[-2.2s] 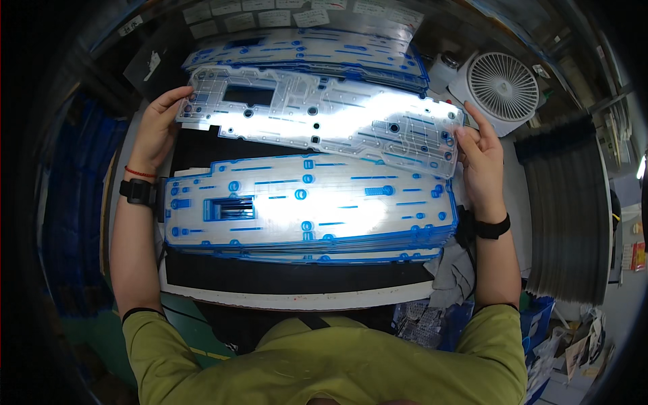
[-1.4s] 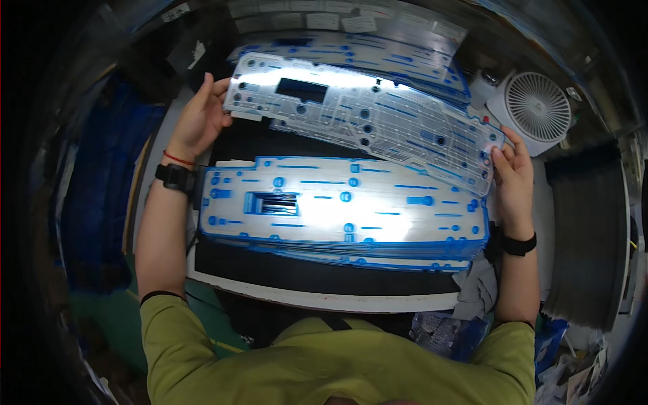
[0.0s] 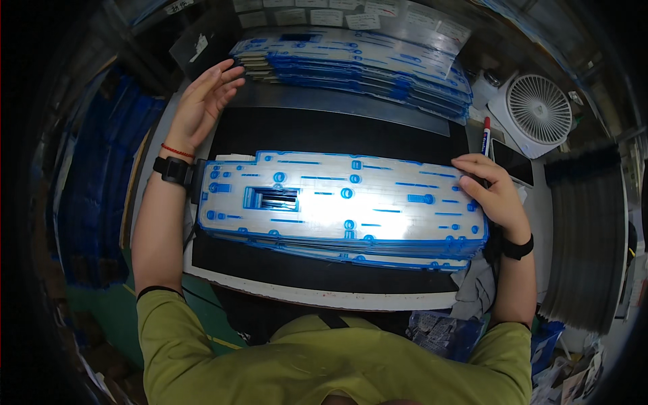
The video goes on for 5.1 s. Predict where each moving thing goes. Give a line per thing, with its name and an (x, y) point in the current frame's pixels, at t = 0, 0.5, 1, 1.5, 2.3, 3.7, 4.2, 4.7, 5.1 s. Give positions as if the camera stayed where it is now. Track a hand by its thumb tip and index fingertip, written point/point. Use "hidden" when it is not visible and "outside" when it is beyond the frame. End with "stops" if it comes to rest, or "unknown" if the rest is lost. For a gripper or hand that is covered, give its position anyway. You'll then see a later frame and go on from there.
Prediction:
clear keyboard membrane sheet with blue print: (351, 198) (374, 130) (370, 103) (371, 97) (372, 112) (367, 104) (365, 103) (373, 106) (367, 105)
left hand: (215, 69)/(232, 62) (232, 80)/(253, 85) (234, 82)/(246, 80) (222, 77)/(236, 74) (232, 86)/(242, 87) (234, 86)/(242, 79) stops
right hand: (465, 181)/(459, 163) (489, 153)/(486, 142) (501, 146)/(491, 145) (507, 146)/(496, 144) (507, 151)/(506, 137) (504, 140)/(490, 148) (499, 147)/(488, 148) (484, 152)/(488, 141) (499, 146)/(490, 144)

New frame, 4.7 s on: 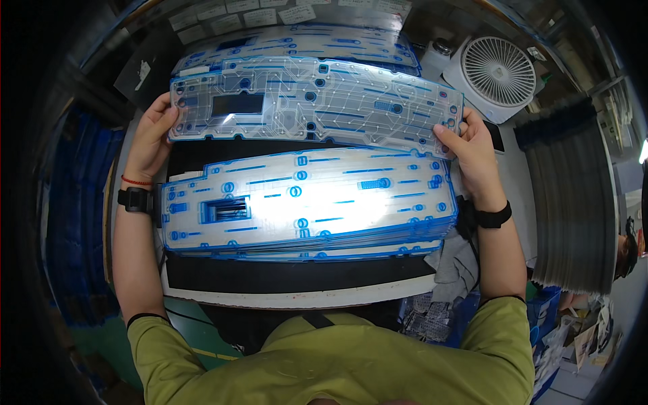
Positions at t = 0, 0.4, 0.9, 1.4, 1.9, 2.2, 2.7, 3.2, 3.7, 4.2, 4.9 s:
clear keyboard membrane sheet with blue print: (314, 98) (308, 98) (308, 86) (307, 105) (311, 106) (316, 110) (321, 109) (313, 105) (289, 47) stops
clear keyboard membrane sheet with blue print: (303, 197) (303, 197) (303, 197) (303, 197) (303, 197) (303, 197) (303, 197) (303, 197) (303, 197) (299, 193) (306, 93)
left hand: (176, 106)/(185, 94) (175, 105)/(186, 95) (168, 104)/(177, 92) (171, 108)/(183, 92) (167, 109)/(180, 92) (166, 100)/(184, 86) (167, 98)/(189, 88) (180, 104)/(192, 95) (159, 94)/(173, 81) (164, 96)/(182, 85) (177, 103)/(188, 96)
right hand: (439, 124)/(444, 112) (456, 115)/(446, 115) (465, 115)/(454, 115) (453, 119)/(458, 92) (451, 121)/(455, 92) (451, 121)/(452, 93) (451, 121)/(452, 92) (453, 120)/(451, 92) (454, 118)/(448, 98) (430, 150)/(422, 135) (455, 117)/(444, 113)

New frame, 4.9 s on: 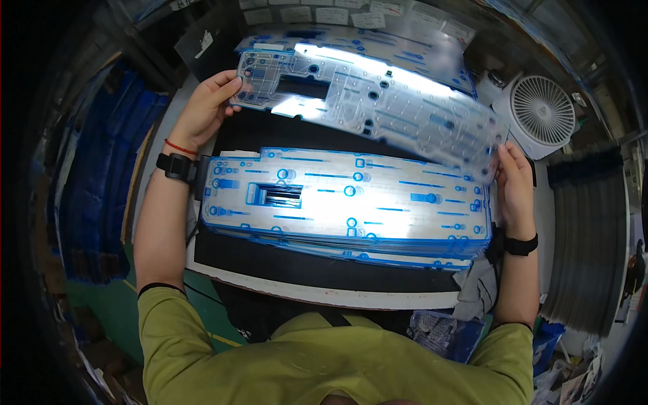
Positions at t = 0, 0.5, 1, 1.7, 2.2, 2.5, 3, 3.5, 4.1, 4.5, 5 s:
clear keyboard membrane sheet with blue print: (375, 98) (378, 93) (373, 96) (370, 115) (374, 116) (374, 115) (375, 116) (375, 114) (374, 112) (373, 115) (370, 111)
right hand: (502, 148)/(492, 142) (505, 146)/(496, 142) (503, 146)/(494, 143) (506, 149)/(505, 127) (502, 149)/(502, 127) (502, 150)/(503, 128) (501, 151)/(501, 127) (502, 151)/(501, 127) (506, 151)/(506, 126) (508, 150)/(506, 126) (504, 154)/(500, 127)

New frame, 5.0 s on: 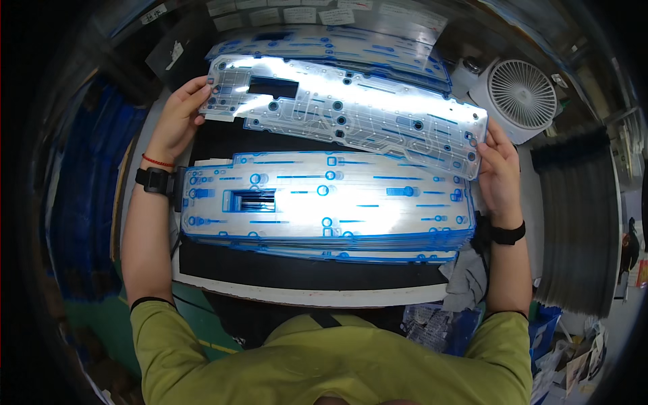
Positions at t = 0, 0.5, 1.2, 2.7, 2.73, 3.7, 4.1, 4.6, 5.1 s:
clear keyboard membrane sheet with blue print: (340, 107) (341, 106) (334, 121) (357, 99) (356, 100) (348, 107) (327, 46) stops
clear keyboard membrane sheet with blue print: (329, 196) (329, 196) (329, 196) (329, 196) (329, 196) (329, 196) (329, 196) (336, 189) (347, 120)
left hand: (207, 87)/(218, 81) (207, 85)/(219, 80) (210, 101)/(222, 91) (204, 97)/(216, 90) (204, 98)/(217, 90) (208, 82)/(220, 78) (187, 73)/(204, 62) (194, 77)/(214, 73) (216, 94)/(229, 86)
right hand: (483, 140)/(478, 114) (482, 137)/(473, 124) (473, 140)/(469, 127) (494, 143)/(486, 138) (495, 144)/(487, 139) (491, 137)/(490, 117) (482, 136)/(475, 117) (459, 159)/(455, 148) (477, 135)/(471, 125)

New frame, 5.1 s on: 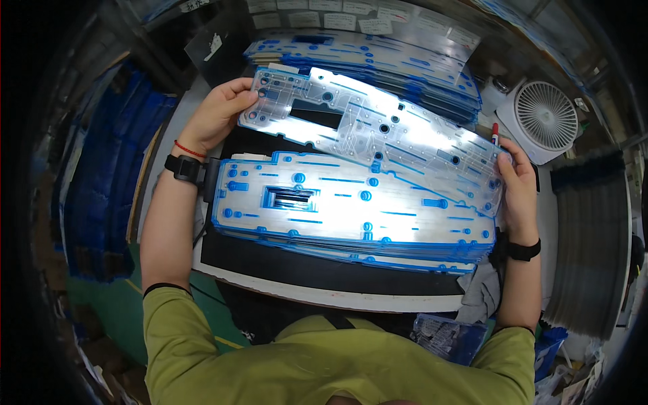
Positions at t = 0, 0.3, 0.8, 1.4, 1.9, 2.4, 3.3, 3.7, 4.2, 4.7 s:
clear keyboard membrane sheet with blue print: (383, 130) (381, 106) (383, 103) (381, 107) (379, 110) (376, 121) (379, 117) (379, 117) (374, 114) (366, 51)
left hand: (254, 90)/(267, 84) (249, 84)/(262, 79) (248, 83)/(261, 77) (250, 84)/(262, 81) (249, 86)/(261, 83) (241, 86)/(252, 79) (234, 72)/(260, 75) (242, 78)/(259, 77) (245, 79)/(256, 76) (229, 69)/(244, 61)
right hand: (503, 153)/(497, 143) (508, 153)/(499, 152) (510, 154)/(502, 150) (513, 153)/(502, 148) (511, 153)/(500, 150) (508, 155)/(509, 133) (504, 158)/(506, 132) (505, 158)/(507, 133) (505, 158)/(506, 130) (477, 180)/(470, 163)

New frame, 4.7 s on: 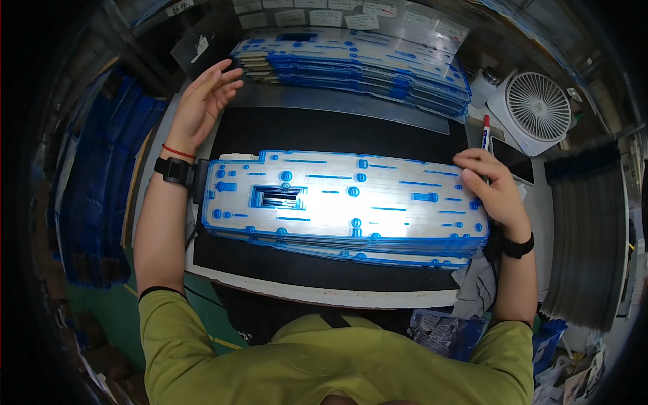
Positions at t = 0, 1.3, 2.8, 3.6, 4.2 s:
clear keyboard membrane sheet with blue print: (357, 196) (369, 98) (364, 117) (367, 111) (367, 109)
left hand: (216, 70)/(231, 62) (236, 81)/(247, 82) (229, 85)/(240, 76) (219, 70)/(247, 76) (233, 79)/(247, 77)
right hand: (469, 173)/(462, 156) (503, 142)/(493, 137) (500, 146)/(500, 126) stops

